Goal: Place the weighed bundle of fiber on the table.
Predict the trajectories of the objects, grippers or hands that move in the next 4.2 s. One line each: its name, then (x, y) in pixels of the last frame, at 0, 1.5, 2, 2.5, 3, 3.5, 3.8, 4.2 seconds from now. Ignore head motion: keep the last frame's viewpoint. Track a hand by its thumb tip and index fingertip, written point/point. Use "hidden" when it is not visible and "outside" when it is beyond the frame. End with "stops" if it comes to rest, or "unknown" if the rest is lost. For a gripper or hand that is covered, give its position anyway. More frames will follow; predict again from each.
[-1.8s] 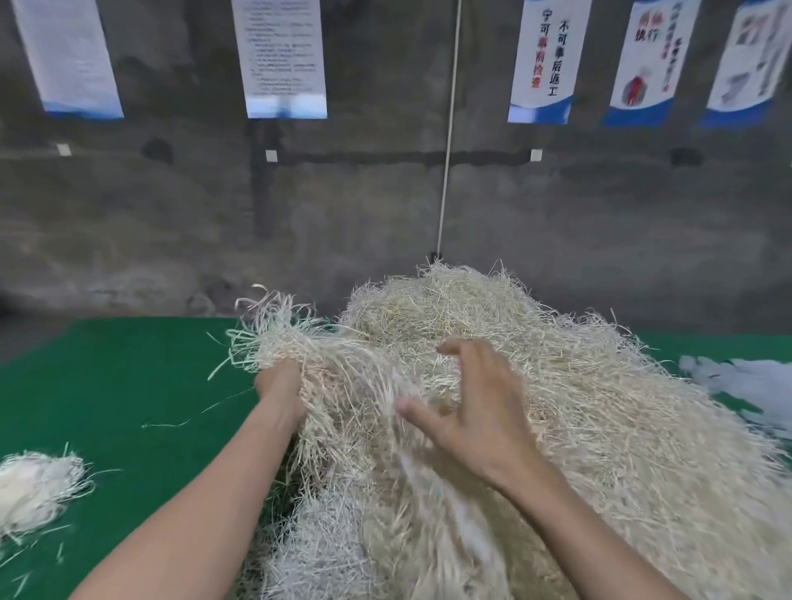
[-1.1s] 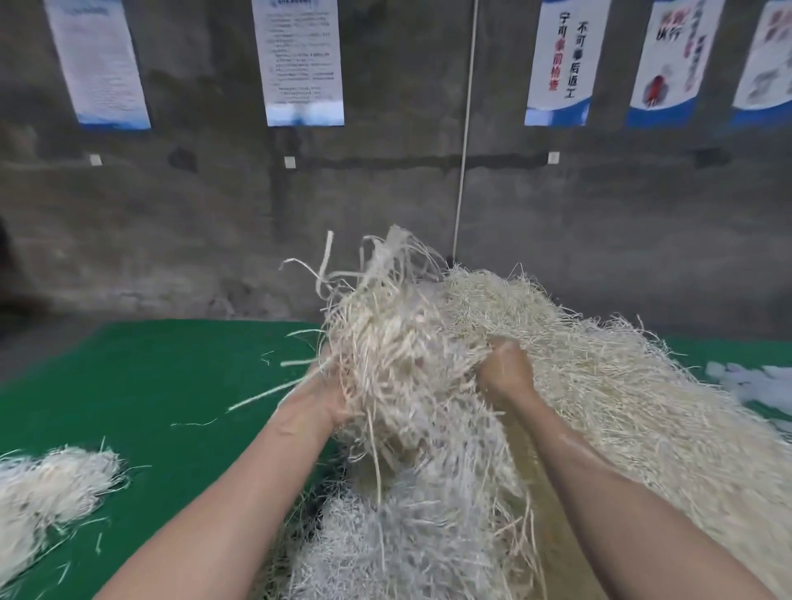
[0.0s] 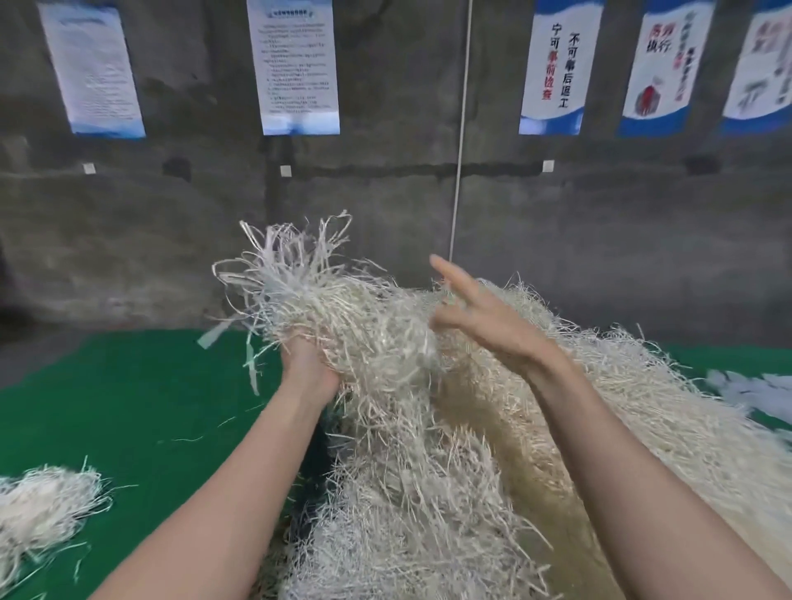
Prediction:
bundle of pale straw fiber: (340, 315) hidden (379, 358) (380, 407) (339, 456) outside outside outside

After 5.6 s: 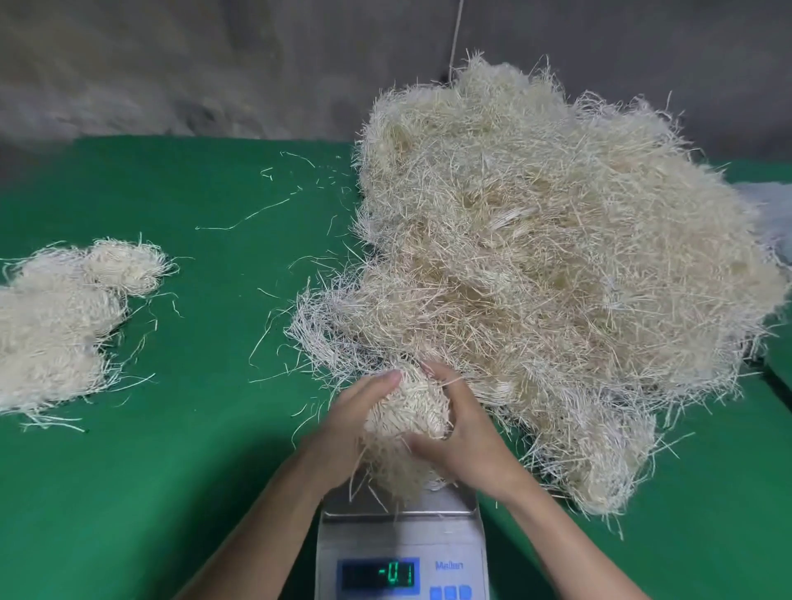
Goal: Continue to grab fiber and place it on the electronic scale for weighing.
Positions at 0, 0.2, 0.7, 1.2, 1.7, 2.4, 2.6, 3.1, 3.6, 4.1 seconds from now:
bundle of pale straw fiber: (403, 421) (411, 421) (387, 435) (395, 438) (395, 438) (395, 438) (395, 438) (386, 435) (393, 247) (378, 183)
left hand: (406, 372)/(408, 386) (393, 427)/(384, 396) (359, 419)/(375, 392) (326, 394)/(335, 370) (290, 364)/(313, 337) (303, 371)/(321, 348) (306, 372)/(324, 352) (366, 390)/(380, 420) (391, 230)/(381, 245) (389, 177)/(367, 195)
right hand: (395, 436)/(420, 357) (416, 427)/(430, 377) (394, 423)/(398, 368) (442, 367)/(428, 358) (445, 367)/(431, 361) (448, 370)/(430, 366) (447, 373)/(430, 368) (378, 483)/(386, 379) (388, 287)/(424, 186) (454, 215)/(453, 199)

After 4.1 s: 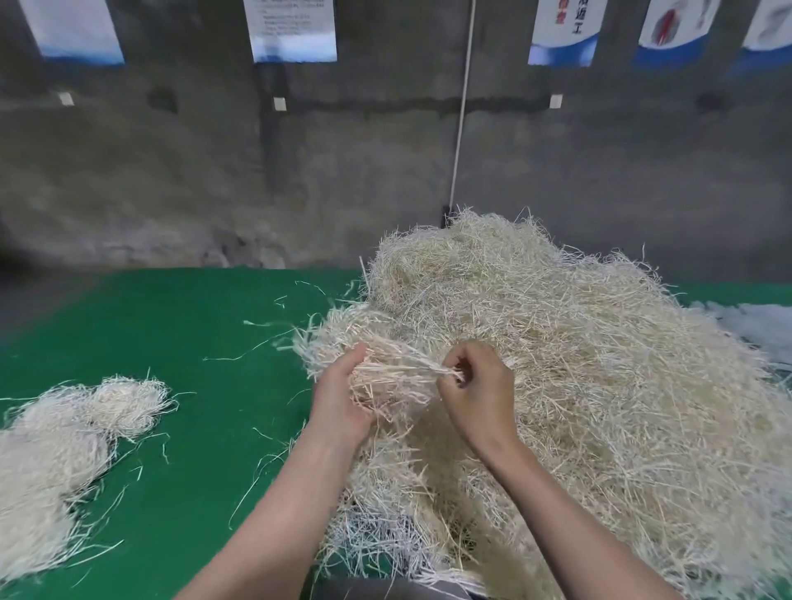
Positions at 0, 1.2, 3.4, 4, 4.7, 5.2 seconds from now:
bundle of pale straw fiber: (365, 356) (338, 301) (396, 411) (338, 308) (415, 353) (369, 360)
left hand: (378, 346)/(360, 354) (349, 300)/(327, 313) (399, 409)/(412, 387) (329, 308)/(339, 299) (374, 336)/(373, 312) (359, 326)/(391, 333)
right hand: (444, 379)/(440, 370) (388, 391)/(383, 391) (427, 334)/(417, 331) (439, 288)/(446, 247) (440, 304)/(449, 312) (358, 383)/(357, 315)

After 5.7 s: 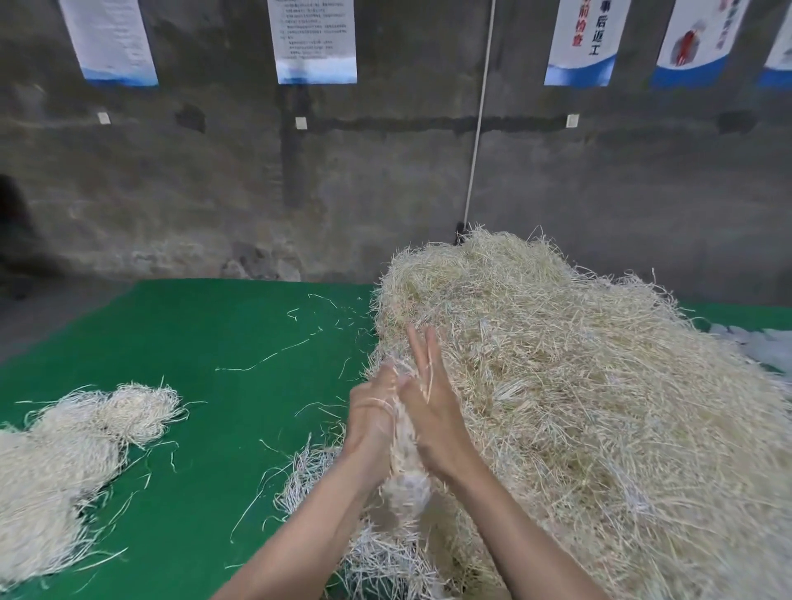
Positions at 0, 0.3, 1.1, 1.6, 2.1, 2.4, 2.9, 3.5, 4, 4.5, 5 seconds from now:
bundle of pale straw fiber: (403, 439) (407, 421) (406, 446) (418, 390) (397, 421) (400, 435) (407, 403) (401, 425) (390, 484) (354, 453) (298, 468)
left hand: (363, 368)/(401, 376) (381, 376)/(418, 382) (387, 439)/(362, 439) (405, 363)/(444, 381) (389, 356)/(411, 391) (400, 384)/(418, 412) (391, 374)/(377, 385) (410, 383)/(417, 392) (407, 373)/(408, 406) (329, 423)/(347, 438) (237, 441)/(287, 448)
right hand: (392, 362)/(411, 315) (418, 341)/(413, 346) (369, 384)/(370, 344) (445, 360)/(438, 366) (419, 367)/(413, 415) (418, 376)/(413, 423) (407, 417)/(435, 378) (406, 400)/(406, 412) (380, 415)/(397, 367) (353, 429)/(380, 408) (327, 422)/(318, 425)

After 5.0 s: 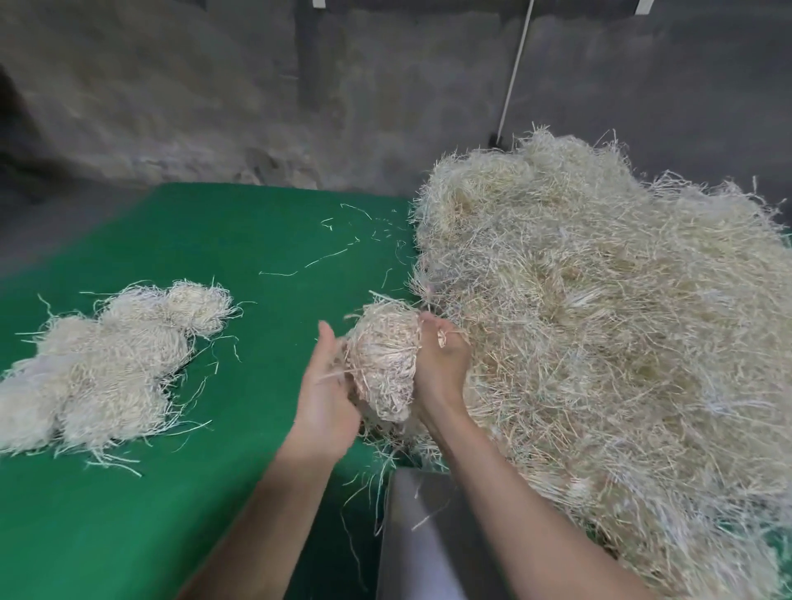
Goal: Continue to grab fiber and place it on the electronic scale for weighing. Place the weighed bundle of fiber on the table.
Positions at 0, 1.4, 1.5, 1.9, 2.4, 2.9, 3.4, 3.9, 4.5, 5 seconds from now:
bundle of pale straw fiber: (384, 356) (223, 339) (216, 338) (212, 343) stops
bundle of pale straw fiber: hidden hidden hidden hidden hidden (531, 318) (571, 233) (548, 282) (501, 244) (548, 272)
right hand: (417, 314)/(410, 316) (242, 469)/(247, 441) (243, 467)/(243, 435) (293, 409)/(290, 393) (489, 377)/(500, 318) (575, 325)/(564, 305) (627, 234)/(636, 193) (564, 296)/(564, 297) (587, 242)/(598, 189) (543, 237)/(522, 237)

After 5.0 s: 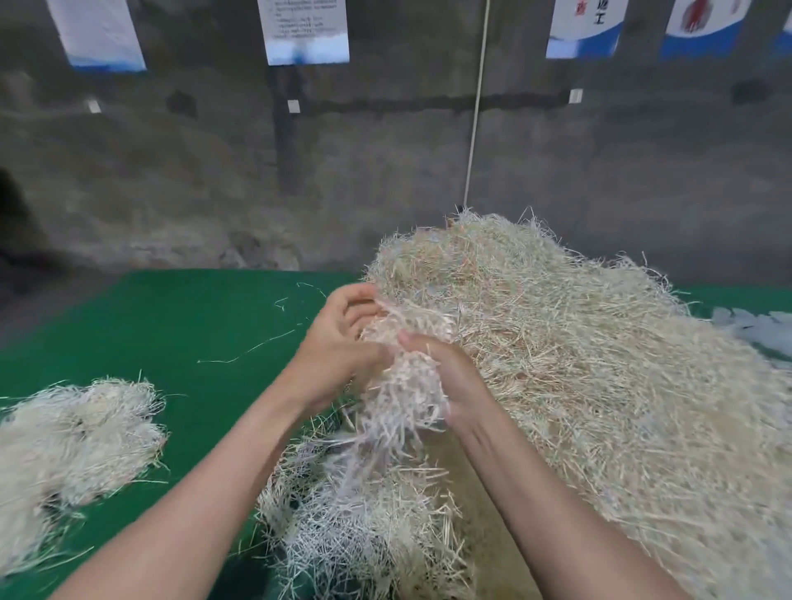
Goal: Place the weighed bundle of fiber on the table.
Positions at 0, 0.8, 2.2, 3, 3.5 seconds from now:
bundle of pale straw fiber: (403, 371) (367, 343) (365, 279) (399, 371) (346, 490)
left hand: (389, 356)/(383, 295) (358, 299)/(381, 307) (362, 249)/(353, 254) (418, 403)/(384, 364) (317, 419)/(318, 417)
right hand: (389, 338)/(389, 332) (386, 330)/(382, 317) (363, 409)/(363, 425) (433, 340)/(419, 358) (349, 417)/(436, 380)

